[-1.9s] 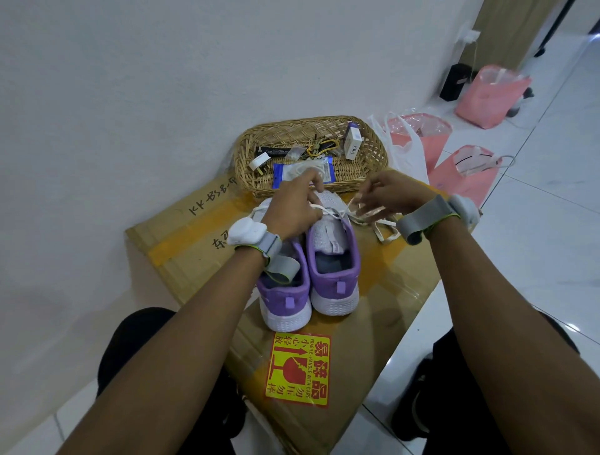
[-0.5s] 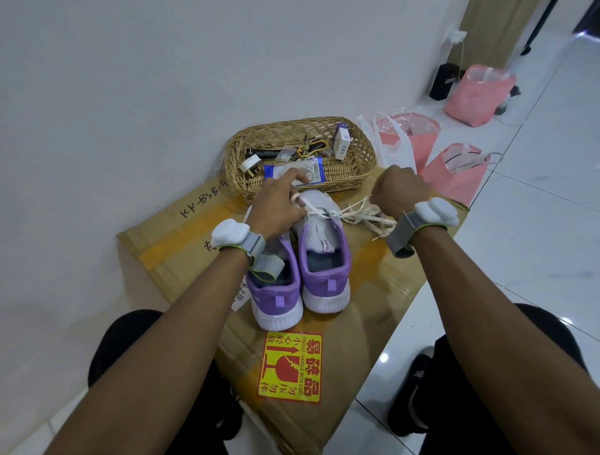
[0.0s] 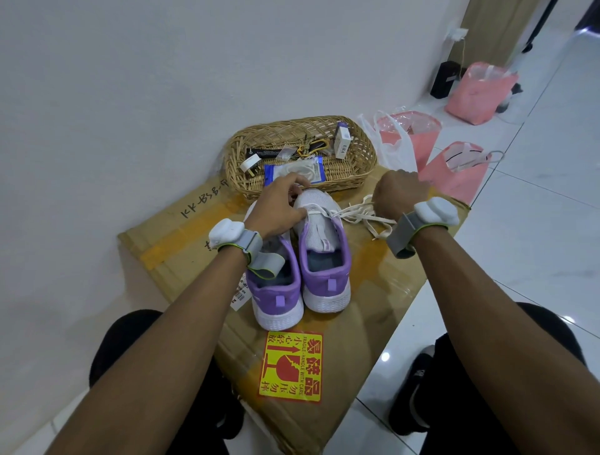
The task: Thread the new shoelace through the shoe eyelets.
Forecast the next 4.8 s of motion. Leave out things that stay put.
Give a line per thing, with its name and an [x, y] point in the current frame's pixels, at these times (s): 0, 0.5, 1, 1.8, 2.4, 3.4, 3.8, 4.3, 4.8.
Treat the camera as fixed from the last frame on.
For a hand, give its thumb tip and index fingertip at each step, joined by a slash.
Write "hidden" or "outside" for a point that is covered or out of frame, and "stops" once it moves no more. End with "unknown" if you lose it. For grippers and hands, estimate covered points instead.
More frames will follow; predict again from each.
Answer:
white shoelace: [343, 214] [337, 214] [335, 216] [336, 213] [320, 188] [307, 194] [315, 206] [308, 196] [318, 197]
left hand: [304, 211]/[308, 187] [309, 220]/[311, 201] [329, 220]/[327, 214] [314, 202]/[320, 196] [303, 167]/[301, 171] [255, 182]/[252, 182] [285, 203]/[276, 174] [281, 173]/[280, 178] [301, 199]/[283, 193]
right hand: [381, 198]/[379, 194] [350, 209]/[353, 208] [340, 217]/[341, 218] [344, 210]/[343, 207] [334, 171]/[340, 179] [326, 163]/[330, 186] [335, 168]/[340, 190] [333, 161]/[346, 188] [331, 172]/[326, 178]

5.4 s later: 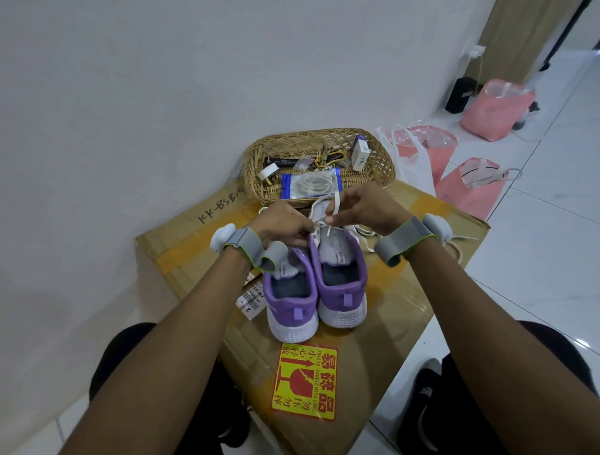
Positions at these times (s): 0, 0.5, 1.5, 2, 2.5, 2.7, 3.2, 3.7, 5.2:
white shoelace: [324, 210] [321, 209] [319, 210] [320, 210] [320, 208] [320, 208] [320, 207] [310, 216] [325, 226]
left hand: [311, 231]/[312, 235] [313, 231]/[312, 234] [313, 232]/[312, 235] [312, 232]/[311, 234] [313, 232]/[311, 234] [312, 232]/[311, 234] [312, 230]/[315, 234] [276, 192]/[282, 195] [272, 217]/[273, 201]
right hand: [330, 224]/[332, 215] [320, 221]/[327, 217] [318, 222]/[327, 218] [326, 231]/[330, 224] [325, 236]/[333, 227] [325, 238]/[332, 225] [326, 234]/[331, 222] [325, 221]/[326, 211] [348, 201]/[355, 210]

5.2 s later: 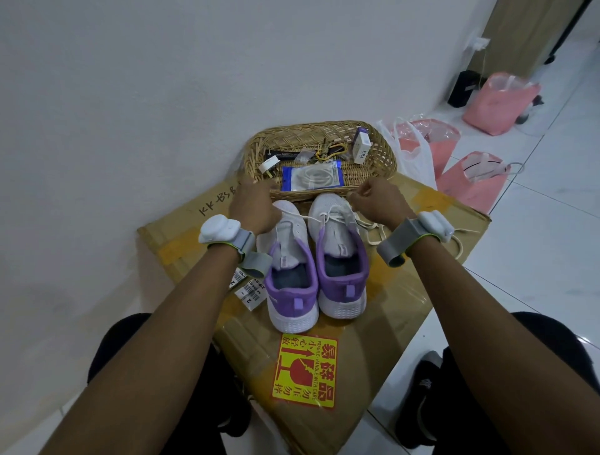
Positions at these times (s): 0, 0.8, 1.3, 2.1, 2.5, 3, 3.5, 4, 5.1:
white shoelace: [326, 218] [334, 219] [323, 219] [352, 218] [352, 216] [343, 216] [359, 220] [362, 222] [356, 221]
left hand: [274, 209]/[275, 192] [316, 219]/[315, 221] [294, 183]/[299, 179] [339, 225]/[348, 215] [348, 231]/[344, 212] [315, 191]/[316, 159] [330, 207]/[335, 176] [344, 218]/[347, 194] [334, 231]/[336, 208]
right hand: [350, 193]/[357, 201] [362, 213]/[378, 225] [341, 223]/[357, 236] [361, 223]/[358, 227] [364, 221]/[363, 226] [361, 221]/[368, 226] [398, 217]/[392, 200] [390, 232]/[388, 210] [369, 236]/[370, 222]

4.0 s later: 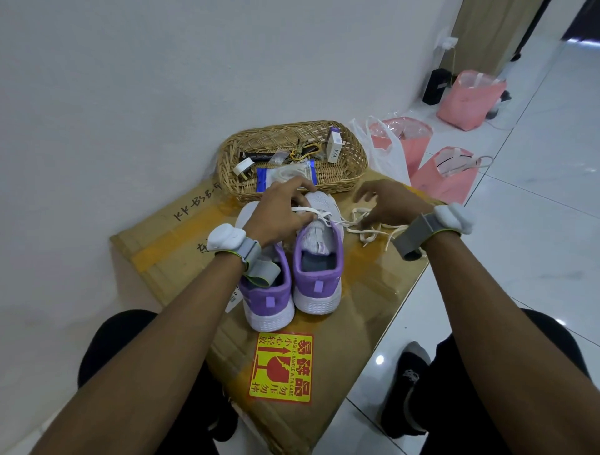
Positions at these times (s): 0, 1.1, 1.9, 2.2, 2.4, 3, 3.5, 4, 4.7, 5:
white shoelace: [332, 220] [326, 219] [331, 209] [331, 194] [330, 193] [312, 181] [317, 187] [304, 185] [313, 192] [320, 193]
left hand: [314, 216]/[315, 192] [305, 229]/[306, 206] [310, 217]/[303, 207] [332, 196]/[329, 196] [323, 190]/[325, 194] [300, 150]/[298, 161] [316, 187]/[309, 152] [263, 170]/[273, 179] [290, 204]/[284, 215] [310, 198]/[299, 174]
right hand: [360, 227]/[358, 207] [339, 232]/[340, 219] [341, 186]/[340, 183] [331, 153]/[330, 151] [329, 150]/[329, 152] [343, 146]/[335, 154] [325, 149]/[325, 171] [344, 136]/[347, 160] [352, 127]/[353, 140] [366, 125]/[358, 131]

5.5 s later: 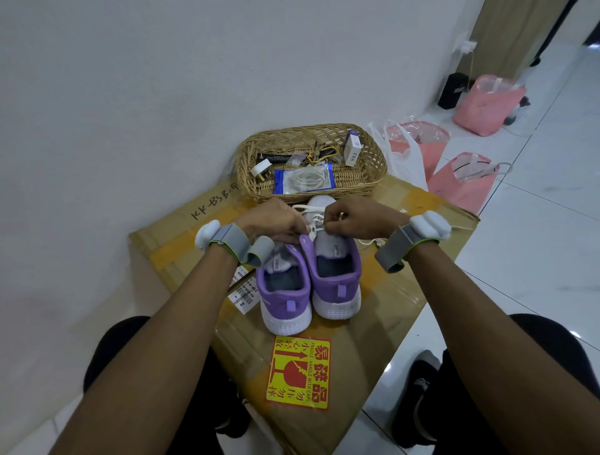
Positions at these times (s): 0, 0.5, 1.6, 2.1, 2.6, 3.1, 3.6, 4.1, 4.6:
white shoelace: [314, 216] [313, 216] [315, 222] [317, 223] [326, 222] [327, 222] [338, 229] [338, 220] [333, 220]
left hand: [304, 233]/[309, 232] [305, 232]/[310, 231] [264, 200]/[267, 186] [279, 217]/[285, 197] [305, 223]/[304, 221] [294, 197]/[306, 188] [340, 234]/[341, 229] [345, 238]/[340, 219] [312, 202]/[310, 177]
right hand: [326, 227]/[331, 232] [324, 223]/[327, 229] [327, 231]/[329, 221] [330, 226]/[331, 218] [342, 215]/[360, 229] [342, 213]/[357, 220] [358, 237]/[351, 238] [353, 229]/[350, 238] [354, 202]/[360, 208]

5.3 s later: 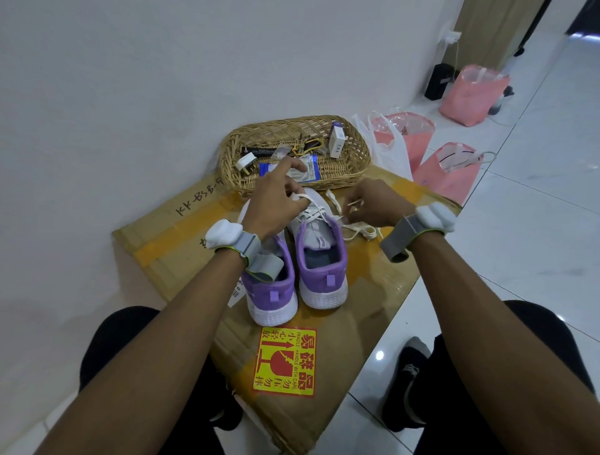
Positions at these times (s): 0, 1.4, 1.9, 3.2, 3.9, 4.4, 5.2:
white shoelace: [321, 213] [322, 216] [334, 197] [311, 194] [327, 203] [302, 208] [303, 204]
left hand: [304, 201]/[305, 173] [305, 232]/[318, 189] [333, 211]/[328, 199] [252, 184]/[244, 186] [314, 202]/[301, 205] [295, 221]/[296, 222] [297, 224]/[301, 221]
right hand: [347, 220]/[346, 214] [342, 218]/[336, 212] [334, 149]/[332, 173] [348, 142]/[347, 166] [352, 140]/[363, 148] [313, 212]/[311, 214] [311, 222]/[310, 223]

